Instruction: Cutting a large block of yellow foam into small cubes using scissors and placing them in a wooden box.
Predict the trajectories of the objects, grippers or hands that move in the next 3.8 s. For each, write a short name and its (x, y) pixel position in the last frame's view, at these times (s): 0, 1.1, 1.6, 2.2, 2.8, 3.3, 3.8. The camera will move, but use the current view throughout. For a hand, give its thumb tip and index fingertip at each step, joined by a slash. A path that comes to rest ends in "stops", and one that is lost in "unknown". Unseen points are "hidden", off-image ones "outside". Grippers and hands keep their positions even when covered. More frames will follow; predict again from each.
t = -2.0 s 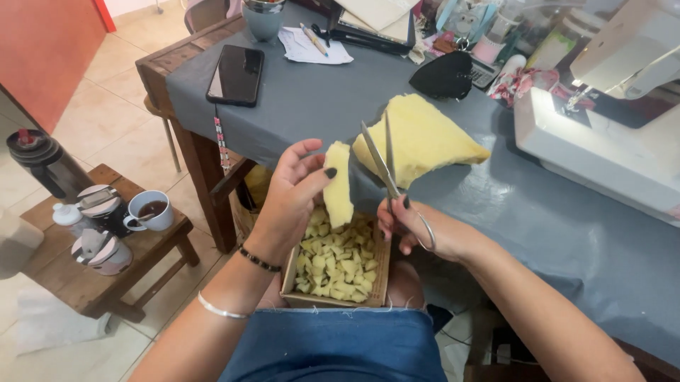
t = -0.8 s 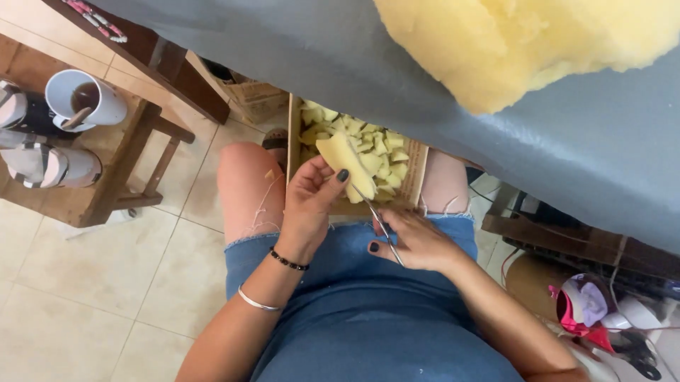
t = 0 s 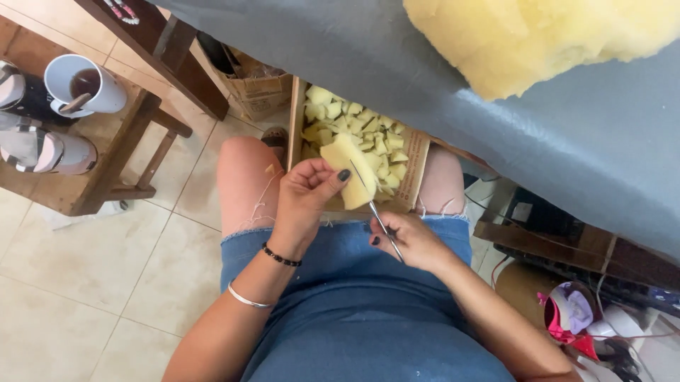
metal scissors: (380, 221) (389, 238) (383, 184) (391, 204) (374, 202) (378, 200) (383, 204)
yellow foam strip: (350, 170) (350, 186) (368, 191) (338, 165) (336, 170) (354, 177) (340, 162)
left hand: (347, 171)/(338, 165) (341, 156)/(359, 161) (361, 212)/(359, 188) (340, 174)/(333, 158) (334, 183)/(335, 159) (359, 186)/(356, 168) (334, 175)/(329, 155)
right hand: (368, 236)/(375, 234) (408, 262)/(396, 276) (369, 203)/(377, 179) (389, 227)/(385, 227) (364, 221)/(374, 232) (369, 226)/(372, 227) (374, 221)/(377, 238)

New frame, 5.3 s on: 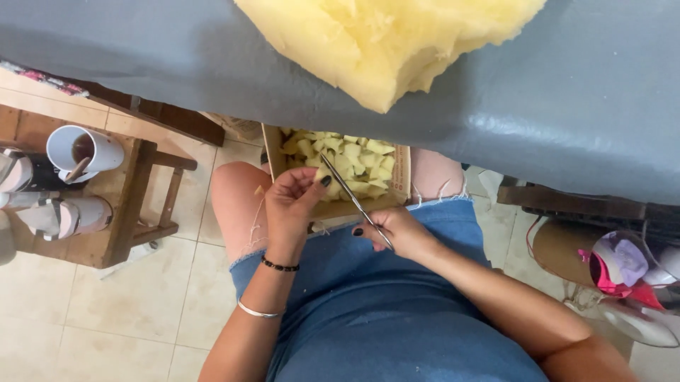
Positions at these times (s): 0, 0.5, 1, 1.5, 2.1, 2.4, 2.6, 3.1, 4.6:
metal scissors: (357, 204) (357, 212) (357, 207) (413, 211) (474, 249) (475, 252) (482, 267) (381, 247) (385, 216)
large yellow foam block: (382, 40) (382, 40) (382, 40) (382, 40) outside outside outside (274, 218) (314, 213)
yellow foam strip: (324, 177) (338, 184) hidden hidden hidden hidden hidden hidden hidden
left hand: (327, 182)/(317, 168) (339, 186)/(335, 178) (326, 182)/(308, 179) (371, 187)/(337, 170) (433, 173)/(458, 100) (431, 114)/(517, 53) (420, 247)/(517, 244) (301, 246)/(299, 201) (347, 212)/(335, 194)
right hand: (353, 231)/(370, 243) (353, 242)/(363, 240) (353, 230)/(372, 245) (417, 242)/(413, 225) (467, 280)/(454, 274) (452, 281)/(447, 277) (453, 289)/(455, 277) (379, 294)/(384, 243) (378, 249)/(396, 227)

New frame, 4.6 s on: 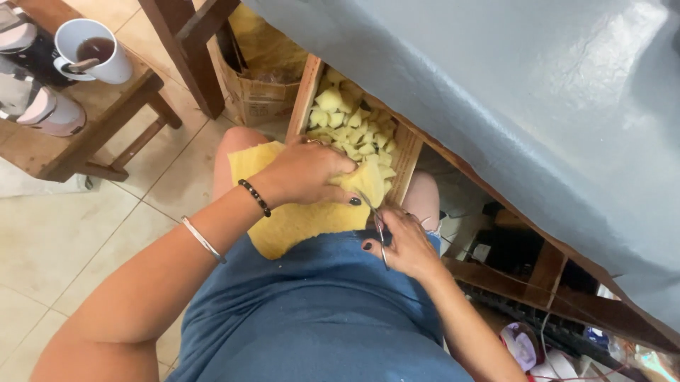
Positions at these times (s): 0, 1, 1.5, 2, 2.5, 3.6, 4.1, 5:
metal scissors: (376, 220) (380, 220) (385, 223) (386, 215) (396, 213) (418, 231) outside (374, 223)
large yellow foam block: (300, 204) (301, 203) (306, 206) (304, 204) (301, 204) (336, 211) outside (636, 17)
yellow foam strip: hidden hidden hidden (382, 191) (386, 187) outside (352, 156) (365, 178)
left hand: (353, 199)/(344, 183) (352, 192)/(351, 174) (352, 196)/(344, 189) (355, 196)/(354, 183) (368, 197)/(387, 149) (131, 150)/(152, 100) (356, 182)/(348, 142) (363, 194)/(355, 180)
right hand: (361, 245)/(380, 233) (366, 239)/(384, 241) (367, 240)/(389, 228) (371, 240)/(388, 237) (384, 224)/(410, 220) (404, 269)/(419, 246) outside (358, 248)/(363, 238)

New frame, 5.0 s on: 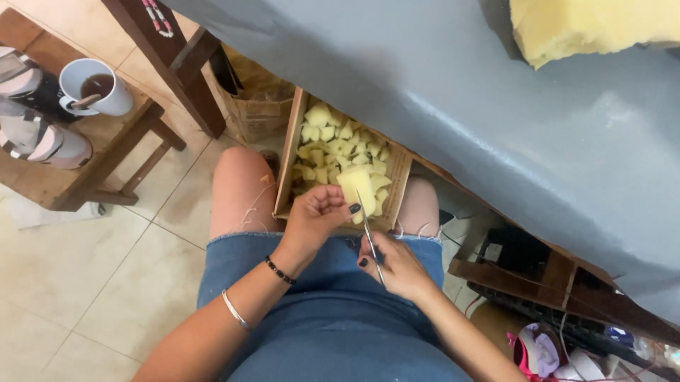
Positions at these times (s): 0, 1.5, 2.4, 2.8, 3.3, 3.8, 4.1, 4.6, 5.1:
metal scissors: (370, 237) (359, 259) (386, 203) (377, 228) (363, 215) (363, 233) (361, 218) (359, 235) (356, 225)
yellow foam strip: (357, 193) (341, 214) (352, 211) (342, 185) (346, 185) (347, 183) (347, 194) (344, 181) hidden
left hand: (355, 208)/(348, 195) (346, 197)/(350, 203) (353, 224)/(349, 198) (329, 193)/(326, 176) (339, 187)/(340, 169) (338, 186)/(333, 173) (346, 196)/(344, 181) (342, 183)/(335, 175) (349, 197)/(343, 186)
right hand: (355, 263)/(361, 252) (354, 277)/(360, 285) (362, 210)/(364, 215) (375, 242)/(361, 244) (354, 237)/(358, 247) (356, 250)/(356, 251) (352, 241)/(357, 249) (354, 255)/(354, 254) (348, 247)/(350, 249)

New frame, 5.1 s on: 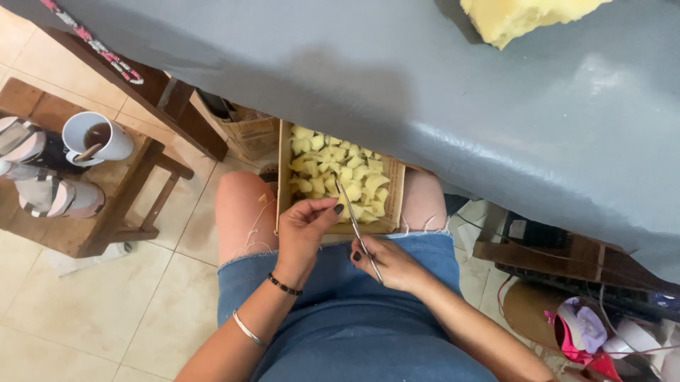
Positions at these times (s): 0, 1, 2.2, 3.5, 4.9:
metal scissors: (357, 230) (427, 277) (354, 249) (381, 231) (370, 198)
large yellow foam block: (523, 15) (523, 15) (279, 232) (314, 232) (314, 232)
small dark yellow foam scrap: hidden hidden (352, 206) (370, 188) (352, 175)
left hand: (342, 206)/(335, 196) (533, 66)/outside (283, 303)/(259, 277) (359, 194)/(354, 192) (349, 180)/(342, 171)
right hand: (351, 255)/(355, 255) (428, 313)/(412, 312) (344, 269)/(349, 272) (388, 248)/(405, 249) (366, 226)/(371, 225)

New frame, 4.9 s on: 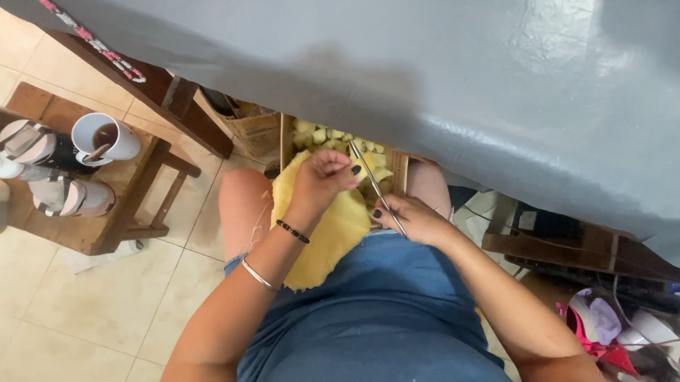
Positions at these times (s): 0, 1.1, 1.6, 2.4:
metal scissors: (377, 189) (407, 213) (358, 219) (366, 221)
large yellow foam block: (321, 225) (317, 248) (302, 258) (296, 250)
left hand: (355, 171)/(348, 162) (338, 217)/(318, 179) (330, 226)/(329, 197) (321, 230)/(305, 197)
right hand: (373, 217)/(378, 217) (401, 245)/(410, 218) (357, 247)/(381, 236) (364, 244)/(377, 242)

